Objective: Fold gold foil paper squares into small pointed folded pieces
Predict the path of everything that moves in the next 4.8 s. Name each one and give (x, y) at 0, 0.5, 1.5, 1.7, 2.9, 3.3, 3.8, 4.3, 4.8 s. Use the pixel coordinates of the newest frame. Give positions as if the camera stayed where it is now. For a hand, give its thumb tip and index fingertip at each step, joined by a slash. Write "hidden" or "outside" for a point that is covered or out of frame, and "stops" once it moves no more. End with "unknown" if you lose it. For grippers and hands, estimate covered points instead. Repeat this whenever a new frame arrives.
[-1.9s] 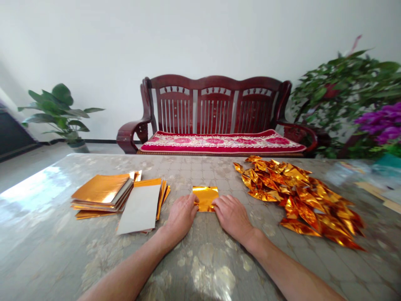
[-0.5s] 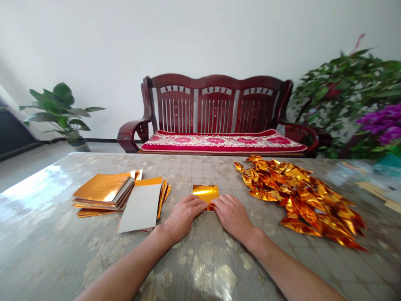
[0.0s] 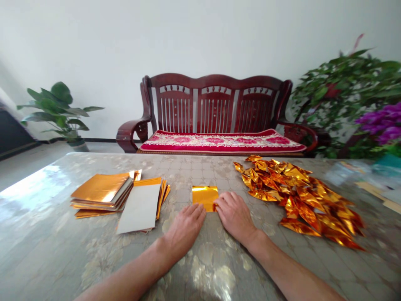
gold foil paper square: (205, 198) (205, 198) (207, 200) (206, 200) (211, 193) (208, 201) stops
left hand: (201, 221)/(208, 213) (197, 222)/(204, 212) (196, 209)/(192, 200) (196, 209)/(194, 202) (198, 206)/(196, 192) (196, 209)/(202, 212) (203, 210)/(201, 218) (198, 206)/(198, 212) (197, 203)/(194, 208)
right hand: (218, 206)/(215, 206) (209, 230)/(208, 206) (218, 208)/(222, 201) (218, 208)/(220, 203) (225, 199)/(221, 201) (213, 208)/(212, 211) (213, 210)/(215, 214) (215, 206)/(216, 211) (216, 203)/(216, 204)

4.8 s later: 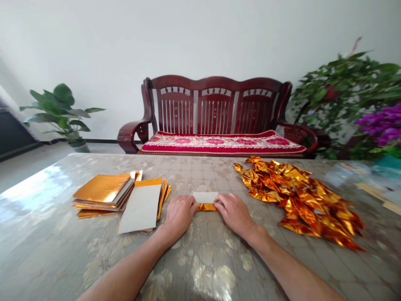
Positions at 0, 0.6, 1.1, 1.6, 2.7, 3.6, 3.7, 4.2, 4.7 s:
gold foil paper square: (206, 201) (205, 201) (205, 201) (205, 201) (206, 199) (206, 199) (206, 199) (209, 201) (202, 221)
left hand: (197, 203)/(194, 208) (198, 203)/(192, 208) (197, 203)/(192, 207) (198, 203)/(191, 206) (203, 214)/(209, 209) (211, 228)/(208, 207) (208, 229)/(206, 208) (199, 219)/(199, 203) (199, 211)/(206, 202)
right hand: (216, 203)/(216, 204) (216, 202)/(216, 204) (216, 202)/(215, 204) (215, 202)/(215, 203) (216, 202)/(215, 202) (211, 223)/(208, 206) (212, 223)/(211, 206) (220, 219)/(216, 217) (214, 219)/(201, 221)

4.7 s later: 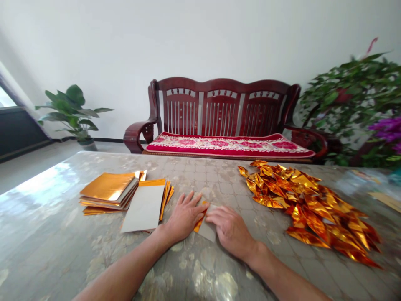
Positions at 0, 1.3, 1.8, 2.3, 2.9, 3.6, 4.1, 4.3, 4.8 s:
gold foil paper square: (205, 224) (204, 222) (208, 213) (207, 213) (208, 210) stops
left hand: (202, 213)/(209, 205) (194, 213)/(201, 207) (206, 223)/(207, 223) (199, 223)/(203, 217) (200, 209)/(198, 215) (196, 209)/(194, 211) (195, 208)/(192, 211) stops
right hand: (217, 223)/(204, 224) (214, 217)/(205, 207) (215, 220)/(211, 217) (218, 217)/(215, 220) (218, 208)/(218, 213) stops

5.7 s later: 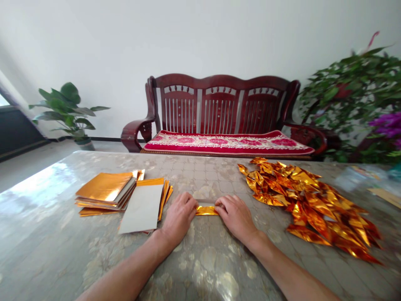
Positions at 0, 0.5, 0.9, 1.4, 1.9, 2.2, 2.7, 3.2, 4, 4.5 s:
gold foil paper square: (206, 208) (212, 209) (211, 209) (207, 207) (207, 204) (207, 205) (214, 200) (212, 206) (211, 201) (211, 200)
left hand: (196, 208)/(197, 209) (202, 219)/(213, 215) (202, 220)/(212, 213) (199, 223)/(207, 214) (199, 225)/(208, 213) (195, 227)/(203, 212) (191, 222)/(199, 213) (195, 218)/(208, 209) (195, 210)/(206, 211) (195, 210)/(205, 211)
right hand: (217, 206)/(217, 207) (220, 204)/(217, 207) (226, 204)/(220, 204) (216, 217)/(208, 215) (214, 215)/(207, 205) (208, 228)/(206, 205) (220, 214)/(221, 197) (220, 213)/(217, 199) (214, 214)/(211, 215) (211, 210)/(213, 215)

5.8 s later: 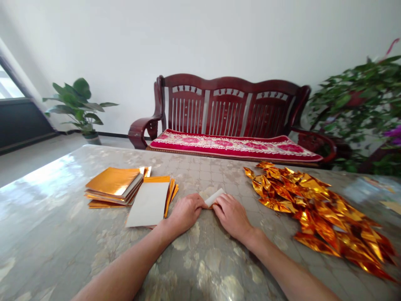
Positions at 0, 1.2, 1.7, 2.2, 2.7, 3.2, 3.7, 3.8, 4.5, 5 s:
left hand: (200, 207)/(209, 210) (201, 207)/(206, 209) (203, 206)/(205, 209) (206, 204)/(203, 209) (205, 204)/(203, 207) (207, 205)/(209, 202) (207, 206)/(209, 207) (207, 207)/(209, 207) stops

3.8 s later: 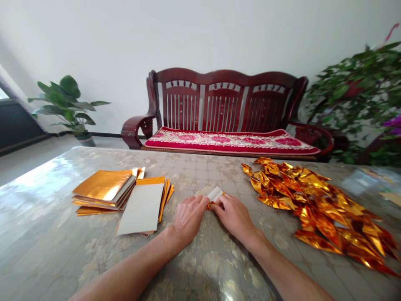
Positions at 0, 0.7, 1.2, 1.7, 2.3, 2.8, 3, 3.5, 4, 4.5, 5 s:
gold foil paper square: (213, 197) (212, 198) (213, 197) (213, 198) (212, 198) (213, 196) (214, 195) (210, 204) (215, 212) (218, 215) (217, 222)
left hand: (204, 207)/(206, 208) (205, 208)/(208, 209) (204, 211)/(207, 211) (201, 213)/(207, 213) (192, 203)/(201, 200) (198, 208)/(210, 204) (204, 212)/(210, 210) (210, 215)/(212, 211) (217, 229)/(218, 226) (217, 231)/(218, 224) (216, 234)/(214, 221)
right hand: (214, 203)/(218, 210) (215, 202)/(218, 208) (215, 202)/(219, 207) (218, 200)/(222, 203) (216, 205)/(213, 207) (216, 205)/(216, 208) (217, 205)/(216, 209) (217, 215)/(214, 221) (219, 202)/(218, 203) (219, 207)/(216, 207) (218, 208)/(214, 210)

